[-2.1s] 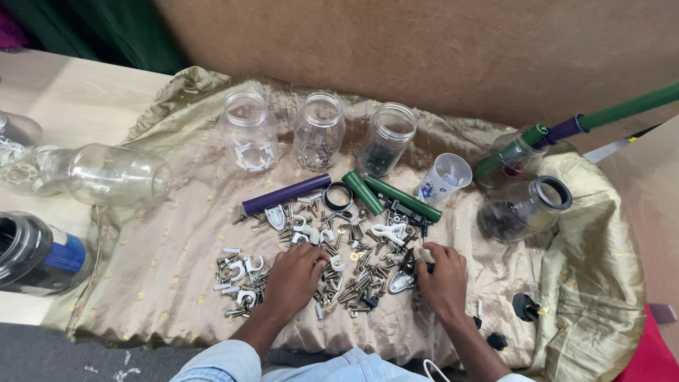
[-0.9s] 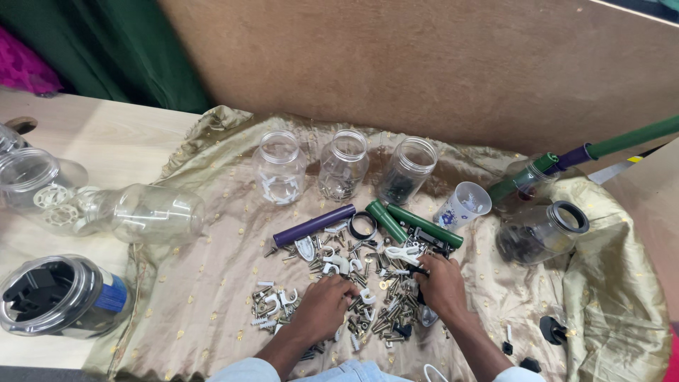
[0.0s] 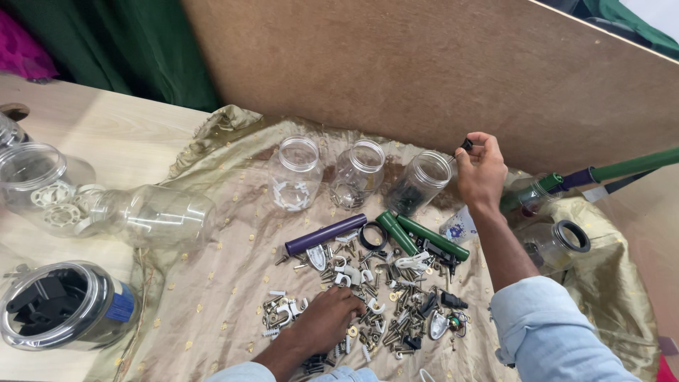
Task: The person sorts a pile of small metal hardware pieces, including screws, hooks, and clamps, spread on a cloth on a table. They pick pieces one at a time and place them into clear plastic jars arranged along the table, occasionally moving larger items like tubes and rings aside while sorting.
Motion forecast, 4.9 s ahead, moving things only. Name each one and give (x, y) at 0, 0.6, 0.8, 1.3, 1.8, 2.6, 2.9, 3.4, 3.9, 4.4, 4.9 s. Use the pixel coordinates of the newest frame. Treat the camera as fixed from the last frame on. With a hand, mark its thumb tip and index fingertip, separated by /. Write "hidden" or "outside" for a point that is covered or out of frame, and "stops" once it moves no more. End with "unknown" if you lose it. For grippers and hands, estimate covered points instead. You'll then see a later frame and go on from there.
white wall plug: hidden hidden hidden hidden (272, 291) (272, 291) (272, 291) (272, 291) (273, 290) (274, 289) (284, 257)
left hand: (353, 316)/(360, 315) (360, 308)/(362, 303) (369, 306)/(364, 300) (373, 301)/(366, 297) (375, 303)/(370, 298) (371, 306)/(367, 302) (367, 310)/(363, 305) (337, 306)/(347, 297) (289, 273)/(302, 266) (270, 291)/(274, 280) (288, 279)/(288, 261)
right hand: (460, 149)/(469, 138) (418, 234)/(417, 225) (403, 283)/(400, 270) (401, 298)/(399, 287) (411, 294)/(408, 282) (427, 272)/(431, 265) (442, 262)/(437, 264) (489, 212)/(492, 203) (456, 243)/(455, 237) (417, 283)/(412, 271) (408, 295)/(402, 285)

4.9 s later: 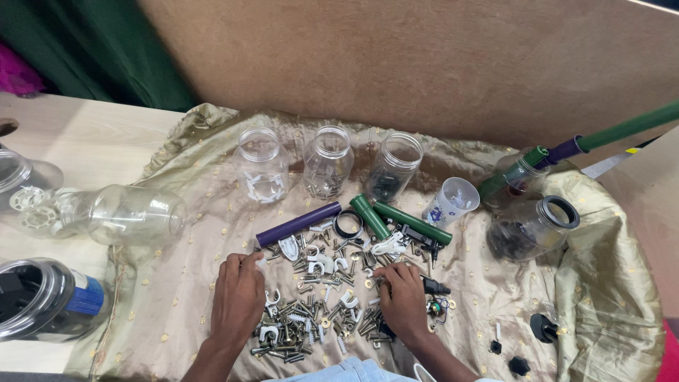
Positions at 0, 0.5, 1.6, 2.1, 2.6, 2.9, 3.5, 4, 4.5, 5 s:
grey plastic elbow piece: hidden hidden hidden (304, 283) (304, 283) (304, 283) hidden hidden hidden (317, 293)
white wall plug: (258, 251) (255, 182) hidden hidden hidden hidden hidden hidden hidden hidden
small metal screw: hidden hidden hidden hidden hidden hidden (354, 247) (334, 129) hidden hidden
left hand: (257, 272)/(258, 255) (254, 189)/(253, 179) (257, 152)/(248, 140) (294, 275)/(294, 255) (299, 296)/(298, 276) (296, 305)/(300, 265) (333, 302)/(334, 278) (323, 305)/(331, 286) (316, 310)/(319, 276) (307, 306)/(314, 285)
right hand: (385, 284)/(378, 274) (381, 285)/(377, 276) (369, 271)/(370, 253) (318, 282)/(316, 257) (353, 272)/(356, 260) (339, 277)/(343, 262) (354, 257)/(353, 241) (334, 136)/(333, 123) (340, 187)/(339, 179) (341, 294)/(345, 274)

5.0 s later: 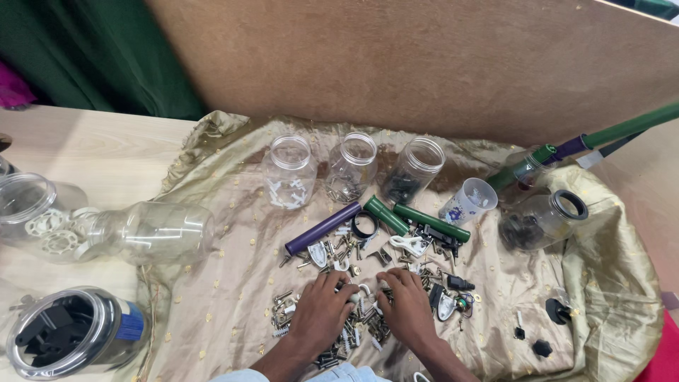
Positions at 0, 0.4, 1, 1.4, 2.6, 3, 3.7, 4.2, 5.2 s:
grey plastic elbow piece: (354, 296) (353, 295) (364, 290) (381, 278) (403, 175) stops
left hand: (351, 310)/(355, 288) (354, 309)/(354, 288) (367, 294)/(362, 286) (379, 286)/(370, 281) (371, 298)/(370, 282) (362, 294)/(365, 280) (319, 274)/(320, 266) (297, 270)/(297, 258) (305, 276)/(304, 262)
right hand: (379, 295)/(380, 274) (376, 287)/(374, 279) (375, 295)/(364, 277) (394, 280)/(391, 267) (420, 271)/(419, 259) (411, 275)/(414, 264) (405, 272)/(412, 260) (377, 268)/(383, 248) (359, 276)/(362, 270)

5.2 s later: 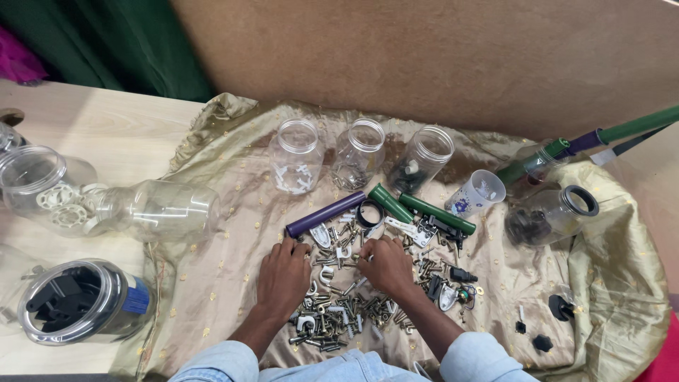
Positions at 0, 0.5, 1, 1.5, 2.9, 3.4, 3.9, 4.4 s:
short green tube: (390, 205) (390, 205) (390, 205) (390, 205) (391, 234) (390, 228) (390, 228) (398, 228)
white plastic clamp: (405, 229) (405, 229) (405, 229) (405, 229) (396, 257) hidden hidden hidden
left hand: (308, 263)/(307, 249) (312, 260)/(312, 249) (312, 260)/(312, 248) (312, 262)/(312, 249) (311, 259)/(293, 226) (295, 262)/(289, 224) (296, 250)/(282, 225) (308, 226)/(299, 212)
right hand: (362, 265)/(365, 259) (402, 251)/(403, 252) (498, 176)/(497, 172) (426, 213)/(423, 204) (394, 263)/(393, 246) (374, 254)/(370, 240) (374, 254)/(376, 250) (385, 253)/(385, 249)

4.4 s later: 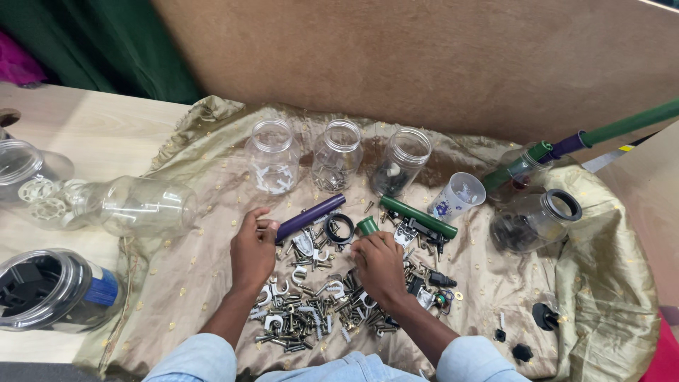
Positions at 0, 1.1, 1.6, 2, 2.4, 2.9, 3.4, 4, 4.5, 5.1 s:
left hand: (274, 225)/(266, 210) (296, 262)/(291, 252) (316, 253)/(309, 248) (315, 242)/(307, 231) (307, 232)/(302, 229) (306, 234)/(306, 231) (317, 224)/(312, 212) (331, 134)/(323, 137) (327, 157)/(324, 143) (303, 309)/(305, 276)
right hand: (353, 255)/(353, 250) (359, 252)/(355, 245) (385, 270)/(378, 253) (382, 265)/(381, 256) (379, 266)/(377, 257) (374, 270)/(370, 259) (378, 270)/(375, 258) (381, 269)/(379, 259) (380, 261)/(379, 253) (366, 238)/(368, 201)

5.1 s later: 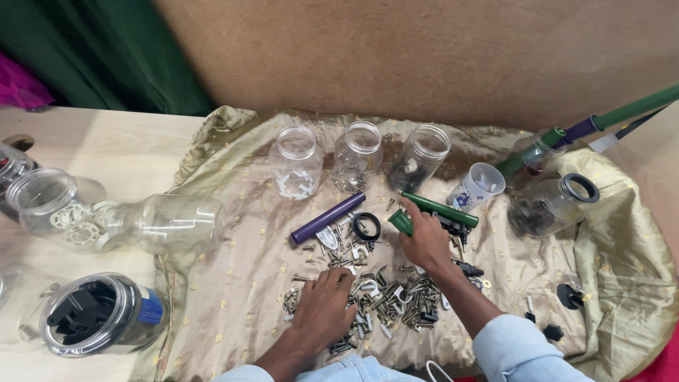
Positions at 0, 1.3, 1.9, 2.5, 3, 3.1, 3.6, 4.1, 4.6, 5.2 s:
short green tube: (404, 224) (444, 179) (415, 227) (394, 250) (408, 256) (404, 246) (412, 227) (469, 142) (433, 154) (433, 154)
left hand: (352, 310)/(351, 278) (355, 306)/(354, 273) (370, 280)/(361, 260) (397, 257)/(383, 254) (417, 259)/(388, 246) (410, 251)/(381, 240) (400, 235)/(391, 230) (402, 218)/(392, 210) (374, 275)/(367, 260) (344, 283)/(345, 260)
right hand: (403, 236)/(403, 200) (449, 172)/(456, 147) (423, 226)/(429, 205) (417, 241)/(403, 241) (404, 253)/(387, 261) (416, 243)/(396, 243) (437, 234)/(417, 205) (483, 135)/(494, 113) (448, 126)/(461, 102) (403, 255)/(401, 238)

